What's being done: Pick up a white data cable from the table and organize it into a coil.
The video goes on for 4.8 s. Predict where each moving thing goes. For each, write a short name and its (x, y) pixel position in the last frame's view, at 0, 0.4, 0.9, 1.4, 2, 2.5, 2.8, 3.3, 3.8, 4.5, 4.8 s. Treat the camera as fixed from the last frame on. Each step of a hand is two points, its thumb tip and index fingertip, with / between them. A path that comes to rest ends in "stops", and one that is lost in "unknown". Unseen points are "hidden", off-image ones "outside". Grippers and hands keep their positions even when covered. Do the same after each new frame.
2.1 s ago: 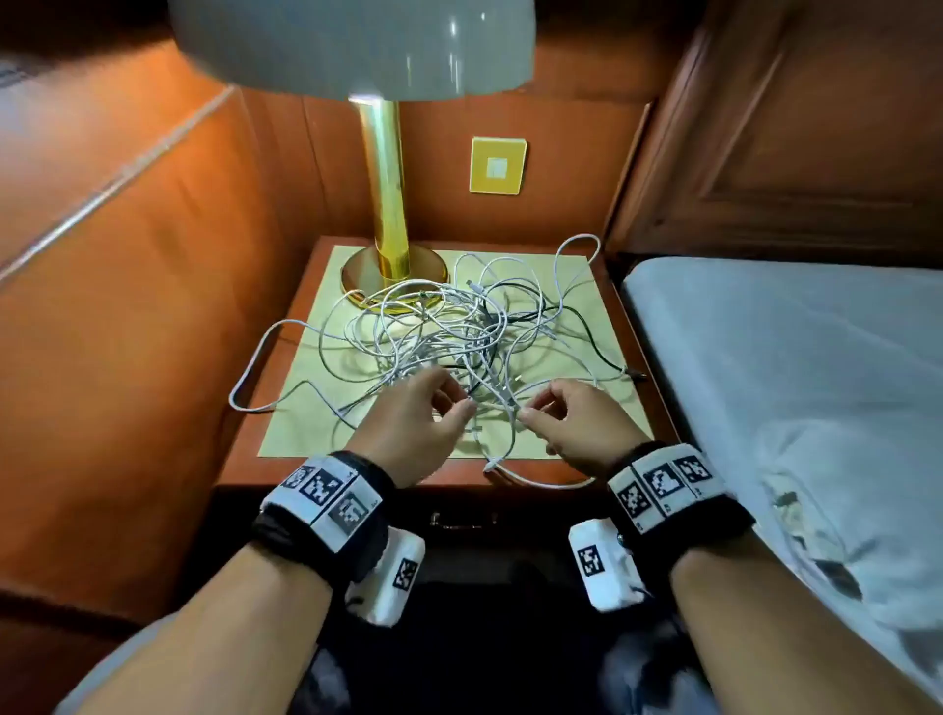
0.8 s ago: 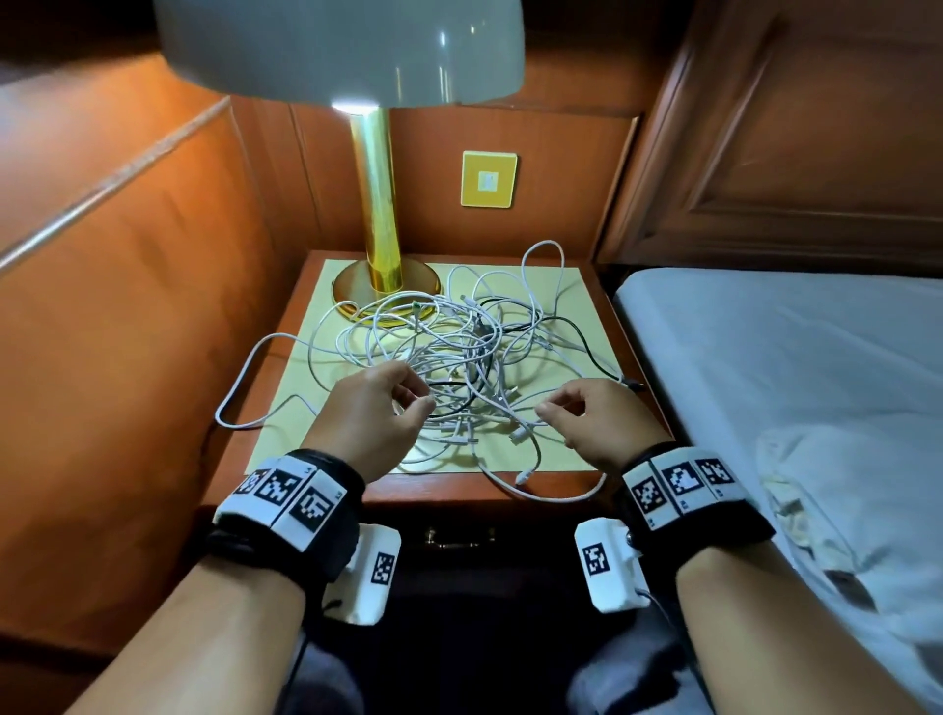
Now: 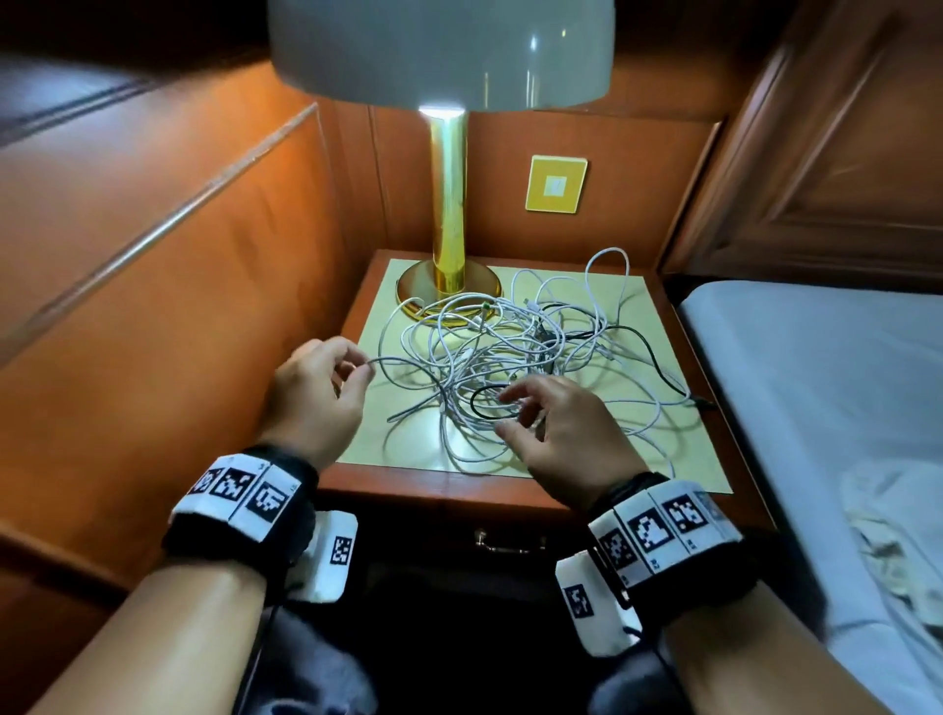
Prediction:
white data cable: hidden hidden hidden hidden (542, 353) (557, 356) (631, 346) (671, 348) (490, 281) (526, 513) (532, 492)
left hand: (365, 364)/(367, 370) (383, 383)/(386, 384) (311, 374)/(334, 370) (416, 394)/(425, 377) (479, 349)/(478, 349) (563, 355)/(564, 330) (515, 382)/(533, 351) (509, 346)/(508, 349) (455, 313)/(465, 309) (478, 377)/(484, 349) (480, 399)/(496, 371)
right hand: (493, 419)/(497, 399) (425, 430)/(430, 388) (533, 377)/(534, 365) (556, 395)/(563, 409) (593, 376)/(603, 398) (522, 413)/(528, 409) (594, 352)/(564, 375) (643, 336)/(617, 367) (609, 366)/(599, 379) (564, 439)/(565, 403) (546, 441)/(582, 419)

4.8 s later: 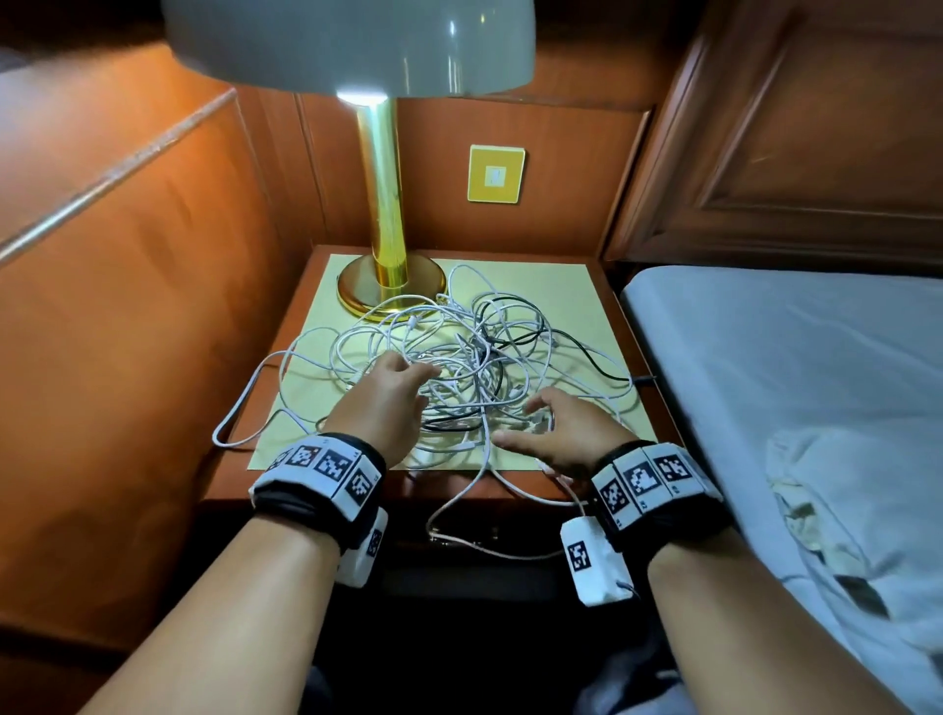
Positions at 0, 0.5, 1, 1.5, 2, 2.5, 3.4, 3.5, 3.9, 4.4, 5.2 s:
white data cable: (479, 486) (507, 392) (401, 282) (531, 364) (544, 378) (515, 398) (543, 329) (544, 321) (583, 301) (586, 302) (509, 406)
left hand: (422, 396)/(438, 367) (419, 363)/(416, 367) (387, 310)/(388, 316) (492, 405)/(490, 418) (448, 397)/(433, 330) (411, 340)/(411, 331) (424, 383)/(443, 354) (456, 402)/(462, 344) (433, 364)/(437, 364) (463, 403)/(475, 397) (433, 326)/(437, 296)
right hand: (489, 435)/(526, 410) (525, 408)/(522, 402) (535, 369)/(533, 326) (483, 394)/(516, 289) (502, 340)/(481, 334) (510, 361)/(497, 365) (543, 323)/(527, 330) (551, 313)/(535, 318) (593, 302)/(591, 305) (589, 304)/(588, 300) (492, 355)/(484, 380)

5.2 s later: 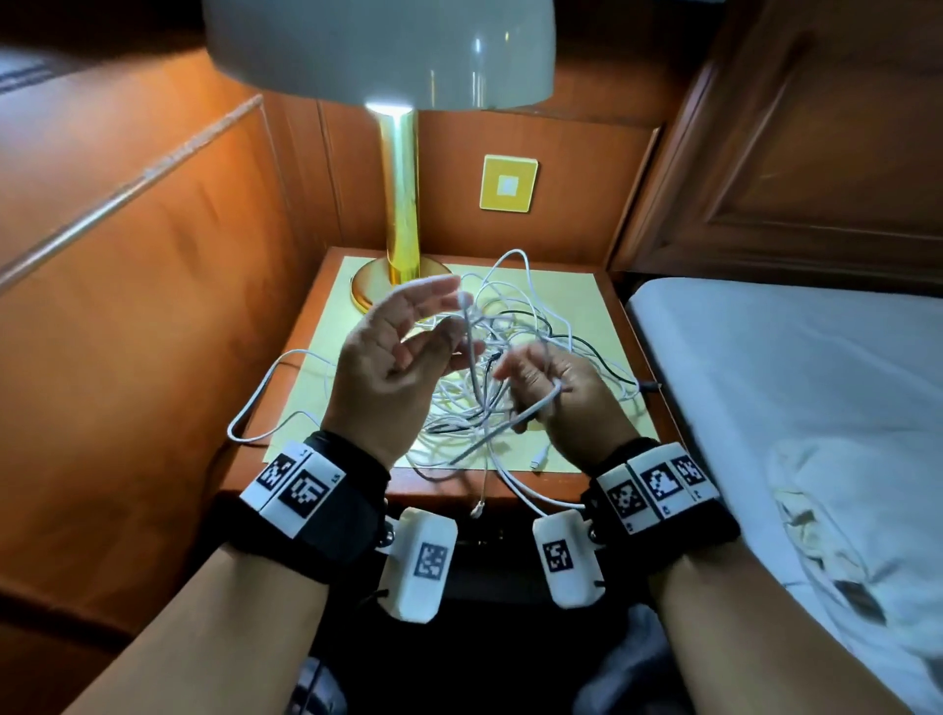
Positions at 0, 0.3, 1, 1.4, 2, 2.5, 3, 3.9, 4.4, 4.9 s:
white data cable: (523, 405) (605, 295) (544, 634) outside outside (568, 704) outside outside outside (631, 645)
left hand: (453, 326)/(458, 297) (470, 404)/(475, 359) (384, 512)/(415, 502) outside outside outside outside (504, 710)/(514, 693) outside (406, 622)/(419, 614)
right hand: (507, 357)/(499, 381) (597, 310)/(585, 335) (552, 712)/(539, 570) outside outside (665, 643)/(636, 649) outside outside outside (710, 626)/(694, 649)

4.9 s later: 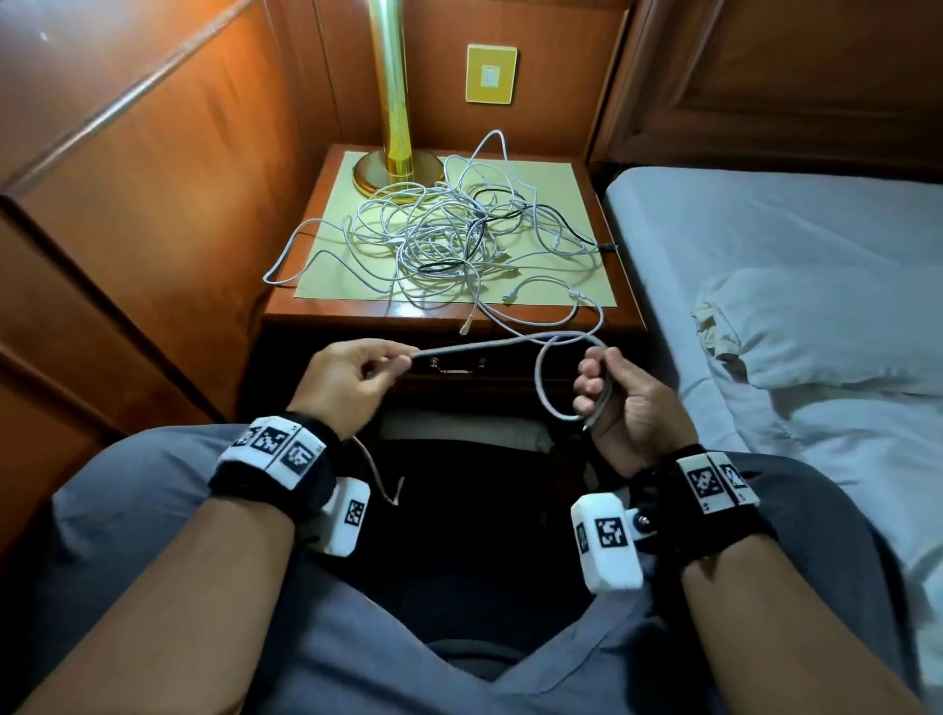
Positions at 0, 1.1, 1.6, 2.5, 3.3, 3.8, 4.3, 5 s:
white data cable: (553, 361) (493, 428) (485, 436) (496, 430) (504, 407) (496, 446) (494, 435) (499, 430)
left hand: (404, 360)/(413, 355) (475, 399)/(482, 400) (487, 407)/(491, 400) (473, 392)/(472, 404) (493, 432)/(500, 440) (492, 423)/(482, 387) (486, 416)/(479, 423) (455, 401)/(472, 388)
right hand: (607, 350)/(590, 353) (511, 394)/(508, 417) (516, 386)/(516, 419) (536, 376)/(532, 407) (520, 395)/(516, 422) (523, 380)/(513, 425) (520, 385)/(527, 418) (536, 380)/(536, 407)

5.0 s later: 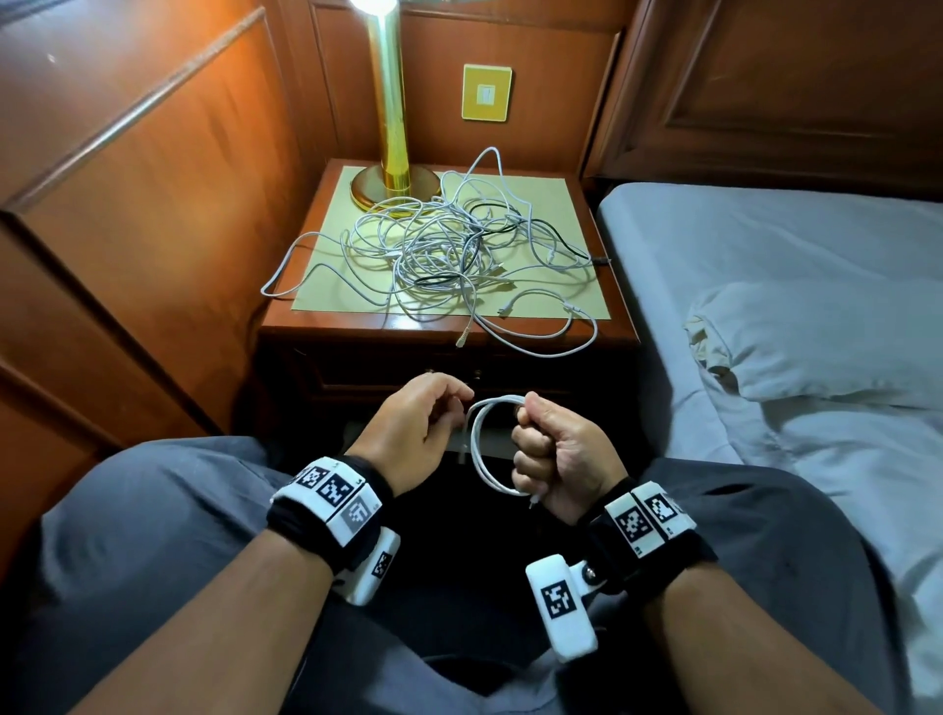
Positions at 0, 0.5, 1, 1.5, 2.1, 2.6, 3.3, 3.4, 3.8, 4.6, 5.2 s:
white data cable: (495, 442) (495, 438) (490, 445) (489, 444) (495, 431) (512, 425) (498, 428) (494, 424) (485, 415) (494, 420) (465, 383)
left hand: (452, 413)/(469, 400) (455, 380)/(467, 405) (447, 407)/(464, 385) (468, 409)/(488, 413) (477, 433)/(468, 425) (472, 454)/(470, 435) (474, 424)/(478, 417) (470, 418)/(476, 411) (457, 404)/(466, 392) (468, 411)/(480, 396) (429, 378)/(441, 369)
right hand: (531, 392)/(531, 419) (535, 393)/(534, 420) (521, 400)/(522, 427) (514, 404)/(513, 430) (521, 399)/(516, 424) (550, 380)/(542, 406) (524, 388)/(505, 407) (521, 391)/(502, 406) (524, 411)/(508, 408) (514, 410)/(500, 404) (498, 424)/(505, 398)

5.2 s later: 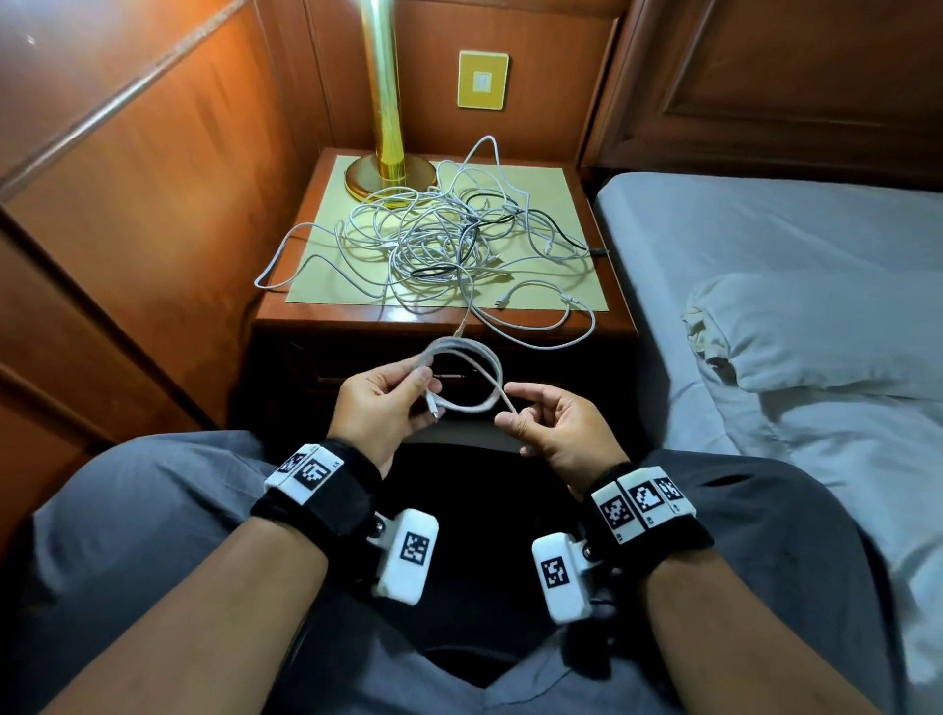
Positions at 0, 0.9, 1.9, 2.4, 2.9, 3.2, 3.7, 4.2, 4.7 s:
white data cable: (463, 376) (480, 392) (485, 391) (495, 394) (476, 425) (467, 428) (450, 413) (462, 421) (562, 297)
left hand: (427, 371)/(438, 361) (452, 387)/(461, 371) (455, 387)/(463, 369) (464, 393)/(472, 375) (454, 435)/(473, 403) (461, 378)/(439, 416) (429, 353)/(412, 391) (450, 367)/(458, 404) (459, 345)/(462, 349)
right hand: (497, 416)/(503, 390) (508, 392)/(501, 395) (505, 400)/(499, 399) (502, 404)/(493, 388) (498, 422)/(490, 395) (480, 429)/(488, 399) (482, 414)/(497, 422) (494, 415)/(486, 413) (598, 294)/(592, 296)

